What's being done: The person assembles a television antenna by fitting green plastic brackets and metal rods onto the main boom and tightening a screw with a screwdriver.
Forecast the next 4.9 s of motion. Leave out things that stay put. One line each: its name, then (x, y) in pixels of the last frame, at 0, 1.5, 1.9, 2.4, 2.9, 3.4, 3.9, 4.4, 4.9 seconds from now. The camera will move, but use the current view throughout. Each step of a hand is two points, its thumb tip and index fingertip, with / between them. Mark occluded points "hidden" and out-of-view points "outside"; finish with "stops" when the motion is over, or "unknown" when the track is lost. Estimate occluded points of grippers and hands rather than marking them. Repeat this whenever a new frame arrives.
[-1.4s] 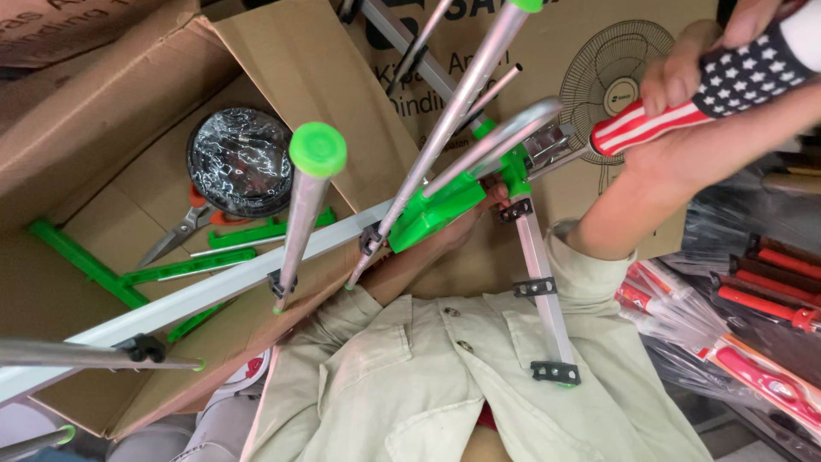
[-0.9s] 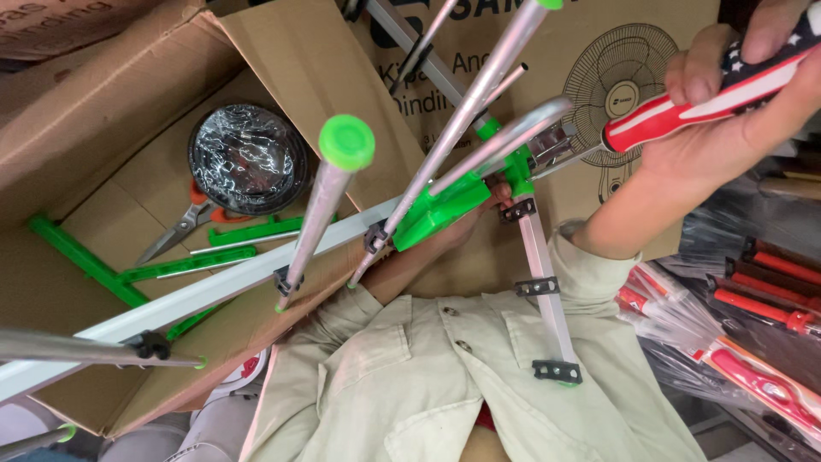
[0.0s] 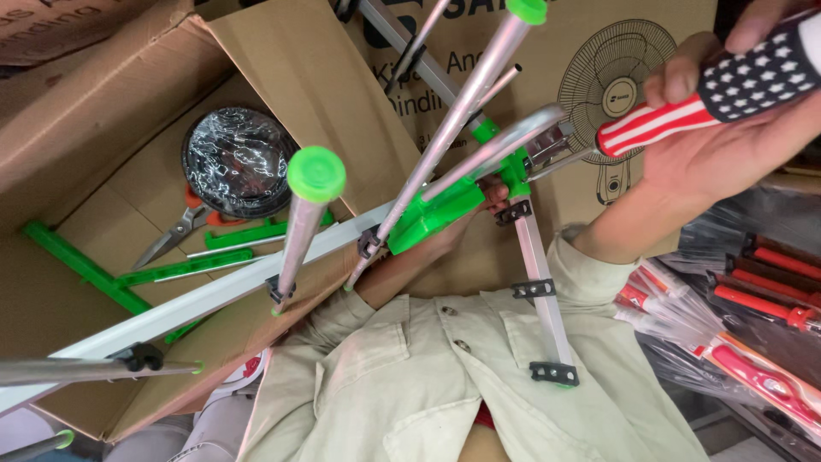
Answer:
American flag pattern screwdriver: (693, 112) (688, 109) (683, 114) (684, 119) (680, 127) (680, 123) (679, 112) (673, 101) (676, 132)
left hand: (502, 193)/(504, 184) (463, 197)/(479, 186) (497, 212)/(498, 203) (494, 212)/(490, 208) stops
right hand: outside/(771, 61) outside/(771, 57) outside/(765, 54) outside/(758, 68) outside/(742, 76) (809, 106)/(777, 57) (807, 74)/(777, 44) outside/(754, 24) (817, 100)/(788, 52)

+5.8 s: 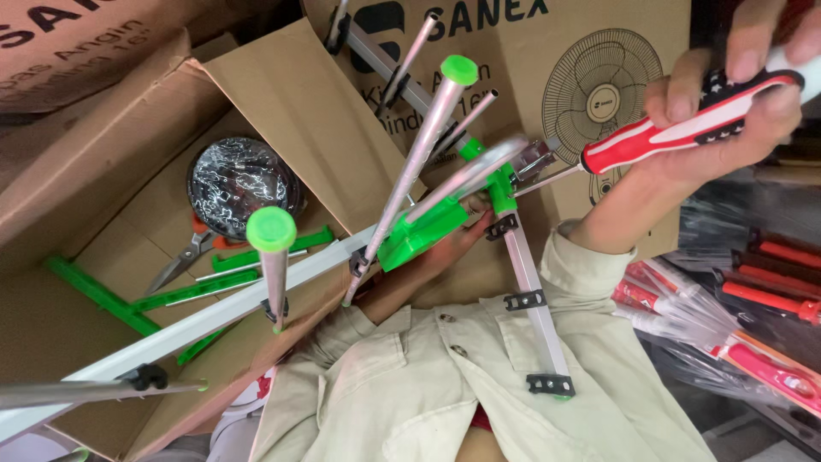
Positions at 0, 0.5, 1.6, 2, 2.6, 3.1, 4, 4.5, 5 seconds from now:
TV antenna with aluminium rods and green fittings: (369, 241) (368, 242) (367, 242) (368, 242) (362, 242) (361, 239) (356, 237) (340, 201) (313, 148)
American flag pattern screwdriver: (667, 131) (666, 135) (669, 167) (660, 124) (670, 144) (686, 141) (658, 139) (568, 75) (551, 94)
left hand: (494, 216)/(487, 208) (495, 218)/(489, 207) (497, 215)/(489, 200) (495, 217)/(487, 204) (493, 214)/(485, 207) (490, 214)/(486, 206) (487, 212)/(483, 204) (479, 185)/(489, 190) (470, 166)/(478, 158)
right hand: (803, 106)/(788, 79) outside/(775, 59) outside/(790, 116) (803, 94)/(765, 26) (819, 140)/(795, 45) outside/(811, 84) (750, 108)/(722, 89) (584, 91)/(609, 60) (563, 235)/(602, 177)

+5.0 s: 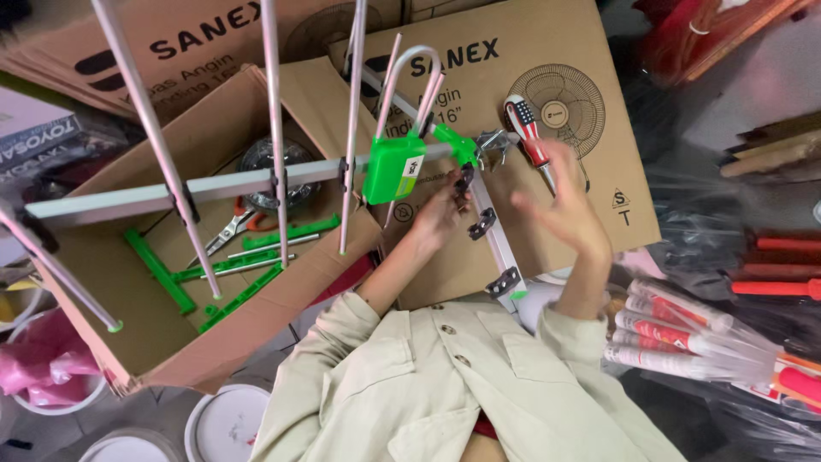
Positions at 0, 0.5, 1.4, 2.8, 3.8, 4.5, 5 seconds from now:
TV antenna with aluminium rods and green fittings: (327, 171) (326, 180) (228, 194) (183, 217) (160, 208) (153, 209) (158, 201)
long green plastic bracket: (293, 232) (293, 232) (293, 232) (293, 232) (207, 263) (217, 251) (332, 281)
left hand: (454, 182)/(460, 175) (448, 190)/(449, 171) (248, 315)/(249, 296) (139, 275)/(138, 258) (123, 260)/(131, 241) (126, 260)/(129, 241) (119, 248)/(129, 234)
right hand: (514, 198)/(532, 144) (526, 236)/(520, 220) (412, 244)/(454, 221) (233, 236)/(231, 217) (245, 231)/(250, 226) (248, 272)/(253, 250) (349, 278)/(359, 275)

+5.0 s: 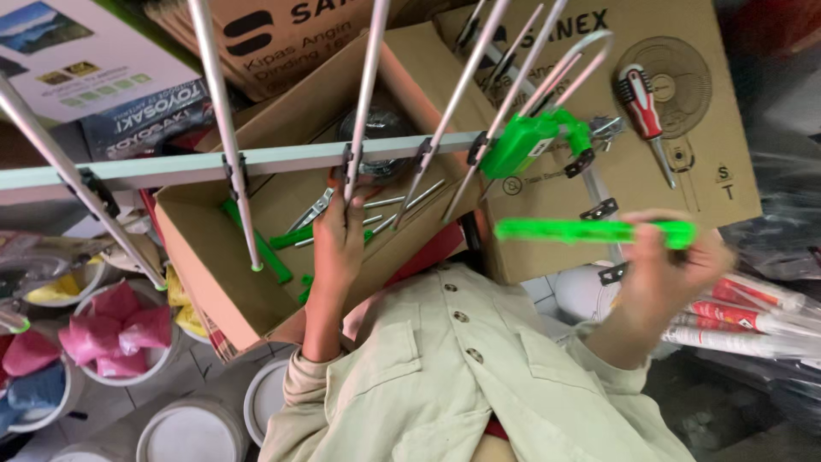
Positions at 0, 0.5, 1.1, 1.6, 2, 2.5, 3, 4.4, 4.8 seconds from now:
TV antenna with aluminium rods and green fittings: (398, 149) (426, 143) (450, 146) (436, 146) (449, 138) (487, 162) (481, 176) (481, 173) (489, 174)
long green plastic bracket: (593, 232) (657, 180) (611, 129) (609, 122) (594, 121) (647, 122) (629, 138) (734, 161) (699, 176)
left hand: (359, 196)/(362, 183) (378, 182)/(378, 175) (379, 189)/(361, 189) (567, 153)/(543, 99) (553, 114)/(540, 65) (565, 160)/(597, 128) (569, 174)/(584, 132) (545, 173)/(552, 146) (542, 173)/(550, 150)
right hand: (650, 222)/(645, 223) (717, 110)/(690, 130) (580, 63)/(581, 63) (574, 87)/(569, 67) (564, 85)/(565, 72) (610, 81)/(627, 43) (600, 98)/(615, 54) (792, 70)/(803, 70) (755, 80)/(766, 99)

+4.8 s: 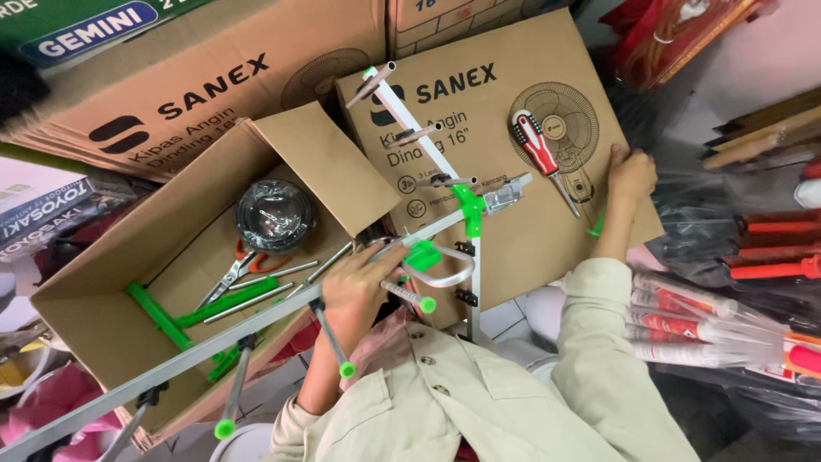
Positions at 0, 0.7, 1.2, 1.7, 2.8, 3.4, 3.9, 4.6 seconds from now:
TV antenna with aluminium rods and green fittings: (346, 278) (378, 269) (401, 257) (401, 256) (350, 263) stops
long green plastic bracket: (599, 222) (574, 229) (568, 229) (561, 230) (577, 129) (558, 134) stops
left hand: (401, 269)/(402, 248) (430, 277)/(443, 255) (435, 270)/(449, 248) (440, 272)/(456, 247) (443, 275)/(453, 250) stops
right hand: (616, 139)/(632, 152) (604, 146)/(620, 158) (592, 144)/(618, 133) (585, 151)/(608, 138) (553, 56)/(561, 19) (518, 46)/(516, 20) (511, 49)/(513, 25) (532, 38)/(492, 55)

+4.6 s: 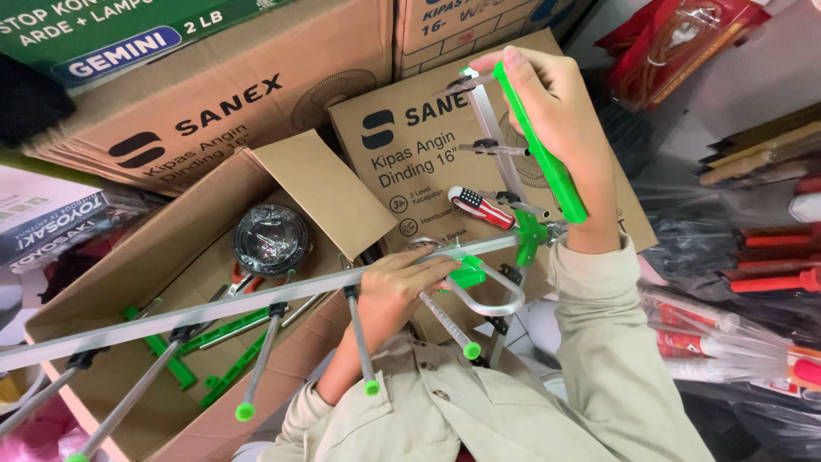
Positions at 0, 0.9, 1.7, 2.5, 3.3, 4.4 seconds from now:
TV antenna with aluminium rods and green fittings: (355, 277) (356, 279) (371, 269) (383, 271) (369, 272) (365, 289)
long green plastic bracket: (540, 144) (545, 140) (548, 129) (536, 152) (508, 181) (511, 182)
left hand: (446, 286)/(452, 261) (444, 292)/(430, 238) (422, 221)/(378, 210) (478, 94)/(481, 92) (477, 106)/(482, 117) (477, 108)/(487, 113)
right hand: (510, 54)/(477, 72) (518, 38)/(479, 73) (527, 27)/(486, 59) (510, 57)/(494, 73) (479, 87)/(492, 82) (521, 241)/(546, 219)

